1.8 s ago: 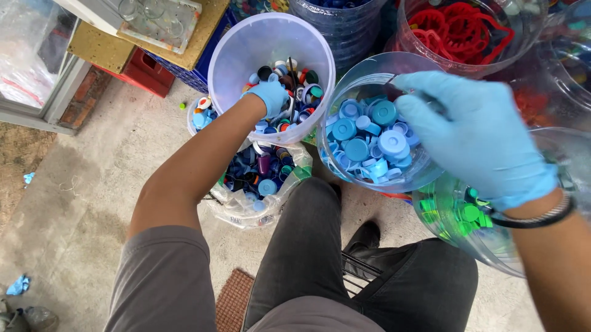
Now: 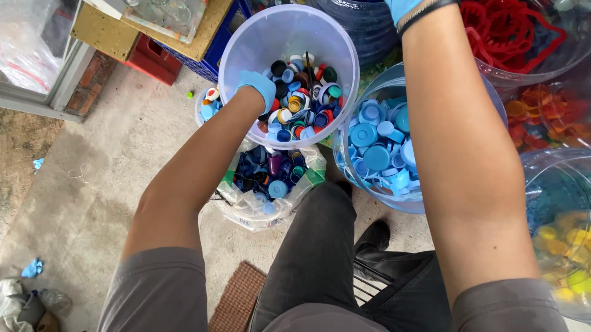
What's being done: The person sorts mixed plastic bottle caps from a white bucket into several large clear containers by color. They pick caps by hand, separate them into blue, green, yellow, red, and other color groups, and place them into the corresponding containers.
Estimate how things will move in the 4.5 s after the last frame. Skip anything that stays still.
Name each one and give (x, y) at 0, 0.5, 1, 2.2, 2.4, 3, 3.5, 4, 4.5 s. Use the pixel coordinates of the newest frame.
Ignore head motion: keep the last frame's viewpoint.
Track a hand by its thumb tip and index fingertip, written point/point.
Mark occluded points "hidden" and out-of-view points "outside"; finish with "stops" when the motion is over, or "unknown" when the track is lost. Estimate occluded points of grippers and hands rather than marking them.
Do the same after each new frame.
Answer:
red bottle cap: hidden hidden hidden (277, 64) (283, 66) (337, 84) hidden hidden hidden
white round cap insert: hidden hidden hidden (265, 62) (270, 65) (306, 75) (306, 85) (308, 164) (333, 186)
golden yellow cap: hidden hidden hidden (267, 68) (272, 71) (306, 78) (306, 88) (305, 166) (331, 188)
left hand: (262, 104)/(269, 94) (292, 123)/(298, 91) (284, 97)/(294, 95) (259, 45)/(283, 46) (260, 49)/(287, 44) (294, 58)/(317, 51) (299, 69)/(316, 62) (310, 143)/(324, 143) (340, 175)/(343, 160)

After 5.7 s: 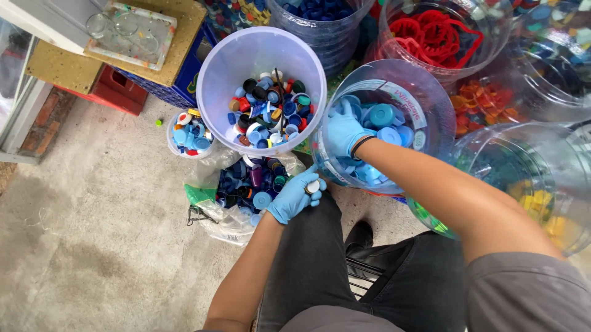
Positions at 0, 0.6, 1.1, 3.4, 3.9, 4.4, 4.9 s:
white round cap insert: (312, 186) (301, 188) (344, 182) hidden hidden hidden hidden
golden yellow cap: (310, 189) (297, 191) (341, 186) (432, 215) (462, 230) (484, 240) outside
left hand: (318, 174)/(318, 163) (304, 175)/(317, 170) (336, 169)/(353, 161) (433, 196)/(437, 201) (462, 234)/(458, 197) (396, 226)/(397, 191) (289, 173)/(292, 156)
right hand: (325, 142)/(329, 135) (457, 46)/(451, 32) (443, 117)/(434, 99) outside (516, 252)/(526, 218) (463, 248)/(488, 220) outside

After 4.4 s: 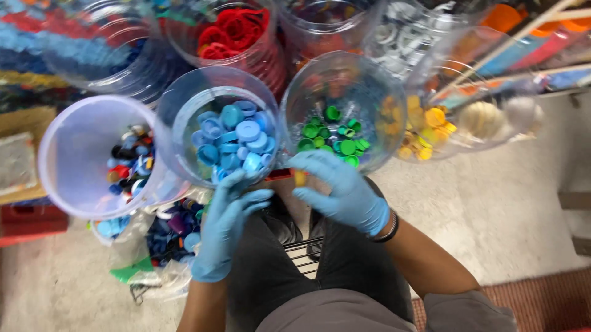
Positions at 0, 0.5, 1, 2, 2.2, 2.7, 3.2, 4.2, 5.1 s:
golden yellow cap: (300, 176) (478, 105) hidden hidden hidden hidden hidden hidden hidden
left hand: (238, 205)/(243, 173) (159, 209)/(160, 193) (150, 216)/(151, 205) (154, 154)/(143, 143) (154, 152)/(143, 144) (131, 144)/(127, 151) (137, 151)/(141, 150) (139, 172)/(140, 171) (132, 164)/(132, 158)
right hand: (292, 191)/(289, 159) (461, 111)/(483, 106) (456, 105)/(466, 97) (196, 198)/(186, 186) (177, 193)/(166, 182) (130, 163)/(118, 155) (106, 136)/(100, 139) (122, 145)/(129, 145) (121, 145)/(126, 144)

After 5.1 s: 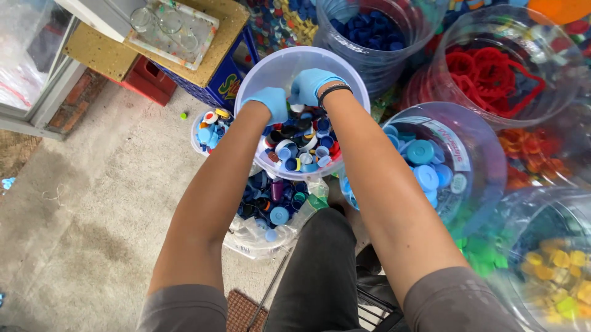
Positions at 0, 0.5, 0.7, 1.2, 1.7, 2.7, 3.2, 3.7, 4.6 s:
handful of light blue caps: hidden (299, 92) (318, 96) (396, 134) hidden hidden hidden hidden hidden
small bunch of light blue caps: hidden hidden hidden hidden hidden hidden (291, 117) (282, 134) (266, 108)
left hand: (283, 117)/(283, 109) (294, 71)/(307, 72) (320, 71)/(324, 79) (408, 105)/(430, 74) (319, 123)/(315, 107) (315, 127)/(319, 127) (312, 105)/(304, 108) (291, 131)/(299, 129) (252, 76)/(277, 94)
right hand: (297, 100)/(298, 100) (322, 79)/(326, 83) (329, 88)/(331, 83) (430, 103)/(393, 97) (460, 134)/(444, 129) (450, 185)/(438, 161) (412, 167)/(400, 147) (309, 107)/(296, 86) (290, 136)/(277, 127)

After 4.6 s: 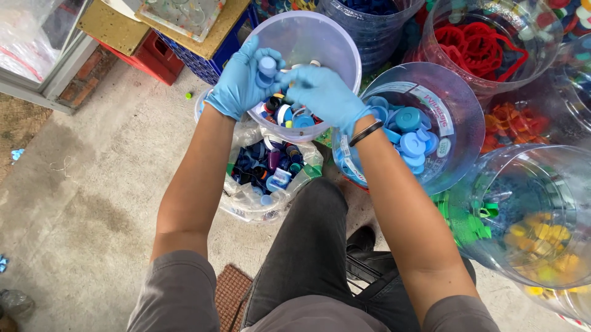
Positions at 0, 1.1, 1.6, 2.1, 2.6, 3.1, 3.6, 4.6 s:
large blue cap: (303, 122) (303, 122) (304, 113) (304, 103) (322, 77) (392, 113) (404, 140) (404, 140)
left hand: (255, 37)/(278, 57) (297, 116)/(293, 95) (301, 130)/(298, 115) (298, 95)/(294, 90) (313, 72)/(310, 62) (363, 107)/(377, 92) (296, 99)/(298, 92) (316, 70)/(319, 67)
right hand: (287, 94)/(275, 85) (402, 130)/(410, 114) (401, 150)/(406, 131) (400, 149)/(404, 130) (346, 117)/(361, 71) (370, 127)/(392, 84) (400, 144)/(423, 115) (340, 117)/(345, 92)

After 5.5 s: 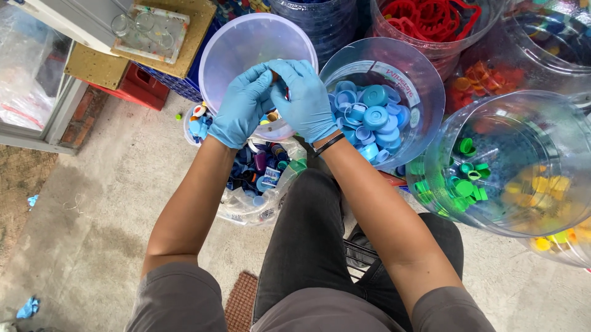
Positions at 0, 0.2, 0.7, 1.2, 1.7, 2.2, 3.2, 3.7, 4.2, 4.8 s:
small orange cap: (275, 77) (278, 78) (280, 80) (281, 82) (402, 94) outside hidden hidden hidden hidden
small blue cap piece: hidden hidden hidden hidden (322, 87) (345, 117) hidden hidden hidden hidden
left hand: (271, 74)/(279, 64) (274, 74)/(281, 65) (279, 68)/(284, 66) (278, 64)/(278, 68) (318, 94)/(322, 71) (347, 131)/(350, 105) (376, 126)/(386, 90) (261, 89)/(266, 76) (263, 94)/(268, 74) (272, 99)/(269, 80)
right hand: (276, 85)/(267, 65) (275, 85)/(269, 63) (274, 86)/(275, 62) (277, 86)/(278, 63) (390, 103)/(411, 82) outside outside (519, 182)/(532, 155) (390, 170)/(393, 148) (360, 170)/(358, 150)

